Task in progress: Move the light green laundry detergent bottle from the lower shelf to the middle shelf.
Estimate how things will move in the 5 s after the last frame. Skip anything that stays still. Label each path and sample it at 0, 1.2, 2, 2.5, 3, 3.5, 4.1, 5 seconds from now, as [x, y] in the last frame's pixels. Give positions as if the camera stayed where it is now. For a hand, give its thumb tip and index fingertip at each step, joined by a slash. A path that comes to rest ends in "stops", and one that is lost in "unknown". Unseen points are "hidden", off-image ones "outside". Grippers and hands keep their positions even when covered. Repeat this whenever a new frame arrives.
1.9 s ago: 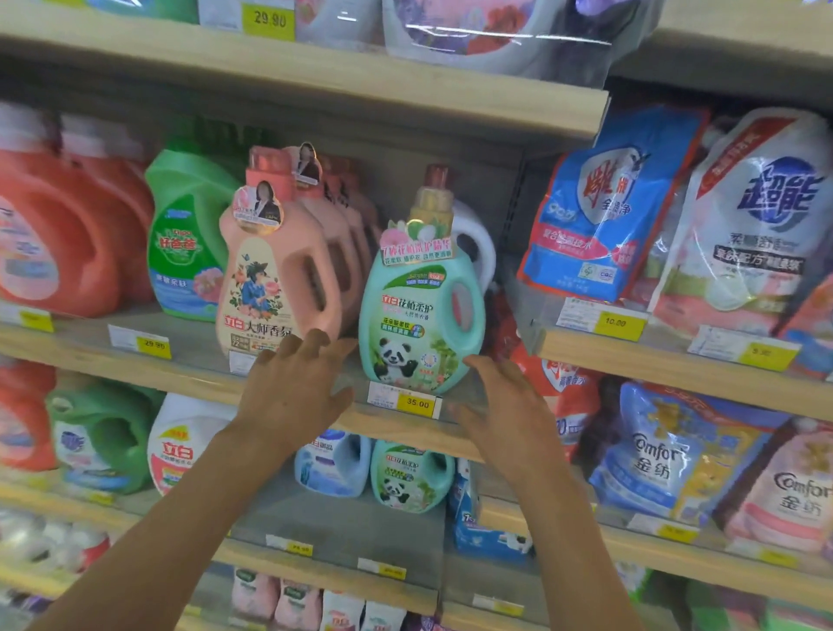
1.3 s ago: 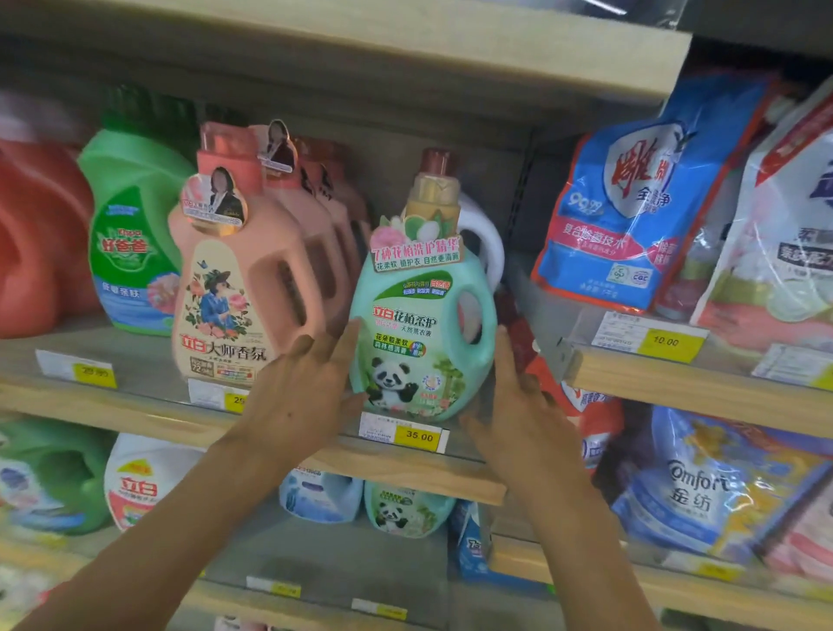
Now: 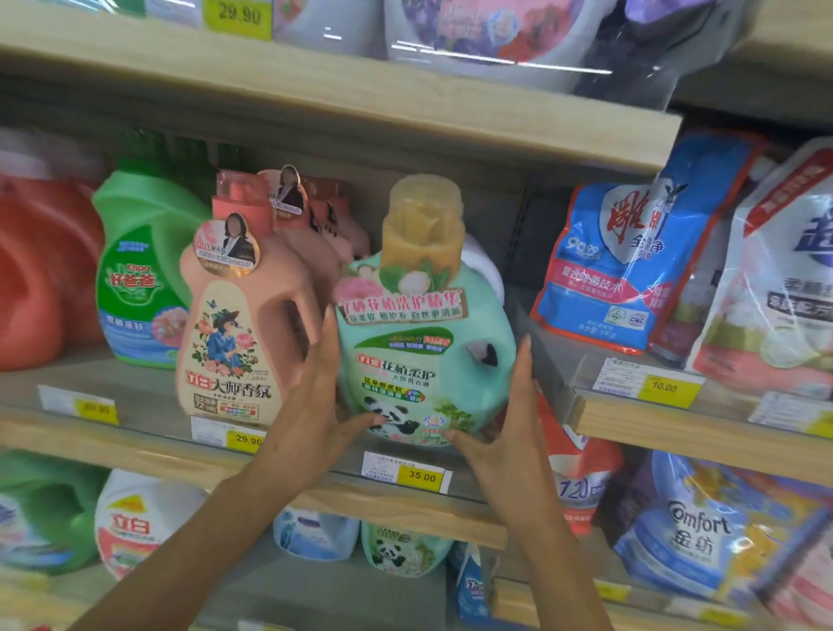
light green panda detergent bottle: [423, 341] outside [344, 608] [375, 575] [391, 563] [397, 560] [380, 561] [380, 561]
left hand: [380, 417]/[327, 308] outside outside/[270, 592] [350, 616]/[313, 553] [363, 609]/[337, 539] [374, 609]/[347, 537] outside/[329, 584] unknown
right hand: [443, 431]/[523, 343] outside outside/[426, 615] [393, 630]/[440, 583] [401, 624]/[450, 559] [406, 626]/[454, 552] [407, 630]/[425, 604] unknown

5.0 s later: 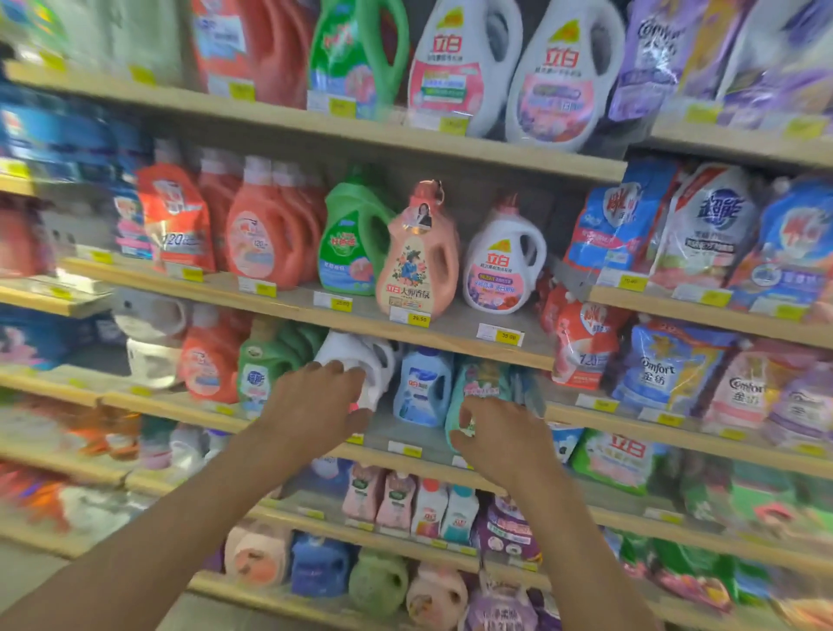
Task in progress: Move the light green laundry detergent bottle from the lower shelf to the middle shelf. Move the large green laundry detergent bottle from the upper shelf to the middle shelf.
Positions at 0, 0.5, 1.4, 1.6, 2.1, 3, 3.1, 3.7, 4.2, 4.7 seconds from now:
large green detergent bottle: [354, 55] [354, 55] [354, 55] [354, 55] [354, 55] [355, 44] [356, 44] [355, 40] [355, 37] [344, 13]
left hand: [368, 406]/[351, 387] [272, 442]/[252, 421] [198, 194]/[192, 177] [218, 140]/[208, 120] [288, 99]/[280, 83] [336, 91]/[331, 16] [338, 95]/[331, 17] [338, 86]/[327, 19] [334, 83]/[326, 21] [328, 83]/outside
right hand: [454, 427]/[463, 422] [411, 452]/[423, 441] [290, 236]/[312, 230] [319, 169]/[337, 165] [349, 95]/[365, 90] [364, 90]/[393, 20] [362, 91]/[391, 22] [360, 100]/[374, 49] [361, 102]/[373, 49] [355, 98]/[371, 23]

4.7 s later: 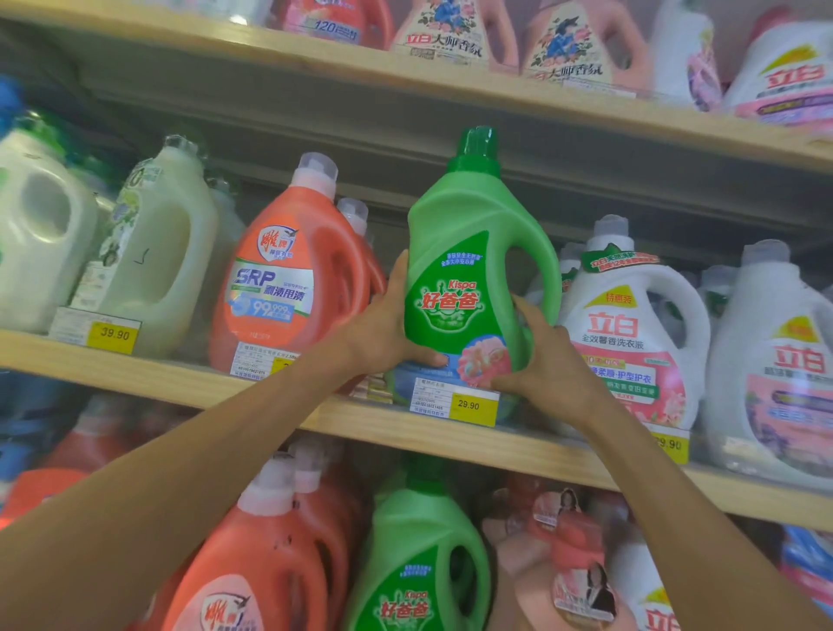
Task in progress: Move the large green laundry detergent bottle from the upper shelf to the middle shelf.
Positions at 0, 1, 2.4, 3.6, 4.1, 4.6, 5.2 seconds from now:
large green detergent bottle: [471, 280] [533, 161] [361, 261] [451, 595] [425, 606] [414, 620] [407, 620]
left hand: [439, 365]/[415, 255] [483, 298]/[413, 142] [298, 526]/[122, 183] outside/[329, 598] outside/[330, 609] outside/[334, 599] outside/[342, 593]
right hand: [479, 387]/[506, 292] [529, 328]/[589, 186] [415, 563]/[546, 256] outside outside outside outside/[459, 630]

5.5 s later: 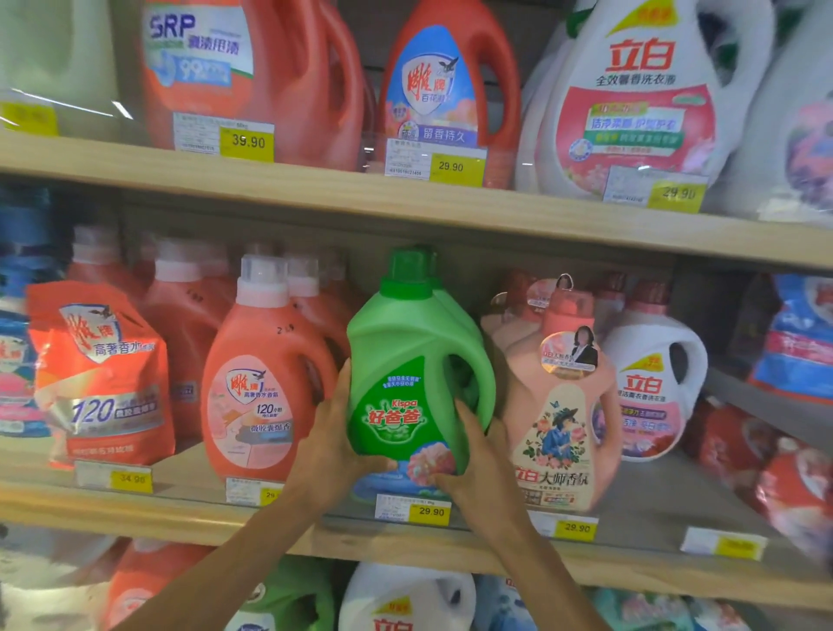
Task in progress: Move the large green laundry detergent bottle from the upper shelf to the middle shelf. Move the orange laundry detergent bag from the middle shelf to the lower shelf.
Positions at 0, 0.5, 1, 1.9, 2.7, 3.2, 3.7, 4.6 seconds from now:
orange detergent bag with spout: [104, 377] [104, 377] [104, 377] [104, 377] [104, 377] [104, 377] [103, 369] [109, 344]
left hand: [393, 468]/[351, 360] [375, 455]/[352, 379] [238, 562]/[228, 509] unknown
right hand: [426, 479]/[456, 396] [431, 488]/[445, 429] [399, 599]/[411, 569] outside outside/[40, 529] [98, 438]/[133, 370] [99, 443]/[129, 352] [110, 420]/[118, 330]

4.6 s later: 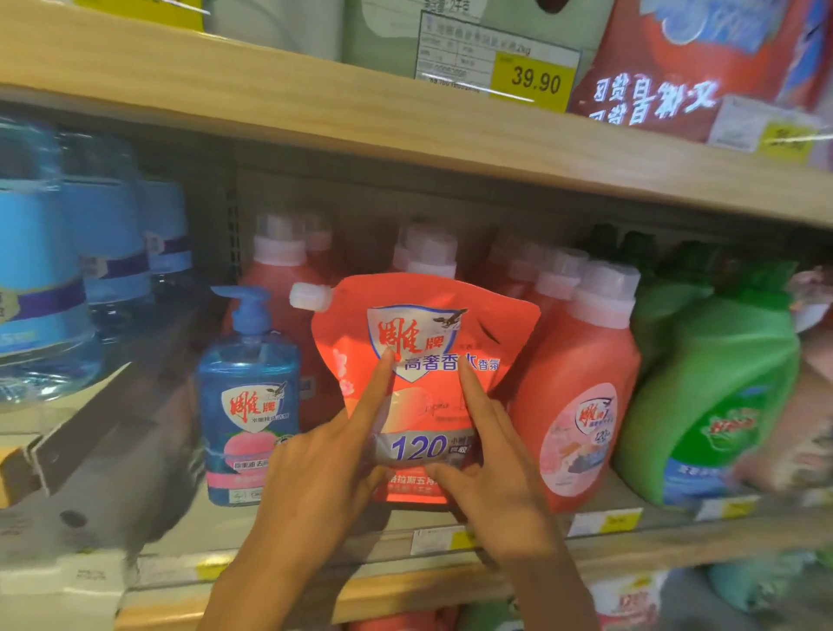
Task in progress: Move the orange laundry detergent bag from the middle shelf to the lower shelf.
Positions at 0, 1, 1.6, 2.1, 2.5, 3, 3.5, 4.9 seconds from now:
orange detergent bag with spout: [423, 384] outside outside outside outside outside outside outside
left hand: [390, 485]/[395, 351] outside outside outside outside outside outside outside
right hand: [433, 473]/[462, 370] outside outside outside outside outside outside outside

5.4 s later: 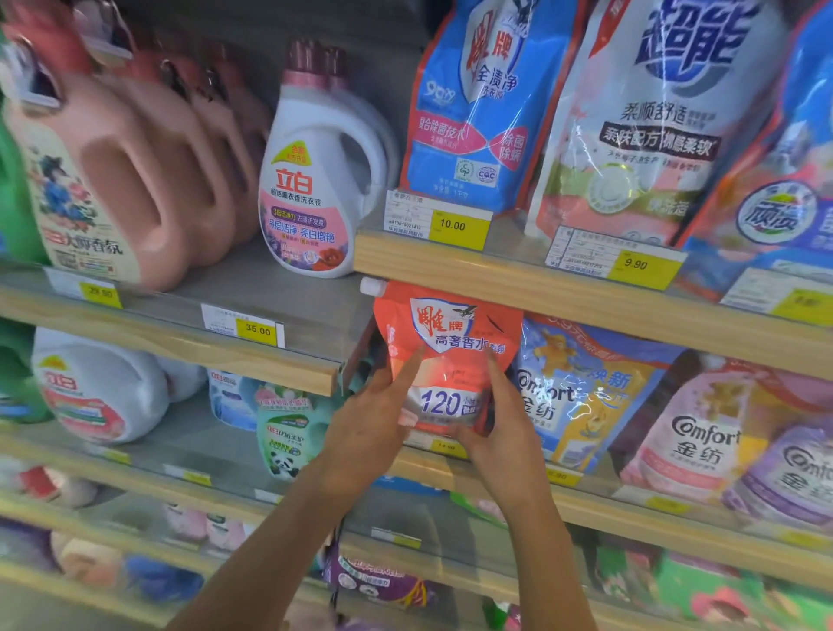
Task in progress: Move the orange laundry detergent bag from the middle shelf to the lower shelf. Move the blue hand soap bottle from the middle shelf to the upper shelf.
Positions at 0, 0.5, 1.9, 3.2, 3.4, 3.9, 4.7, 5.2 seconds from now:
left hand: [404, 423]/[423, 343] [189, 450]/[182, 404] outside outside outside outside outside outside
right hand: [457, 424]/[485, 357] [306, 455]/[318, 427] outside outside outside outside outside outside

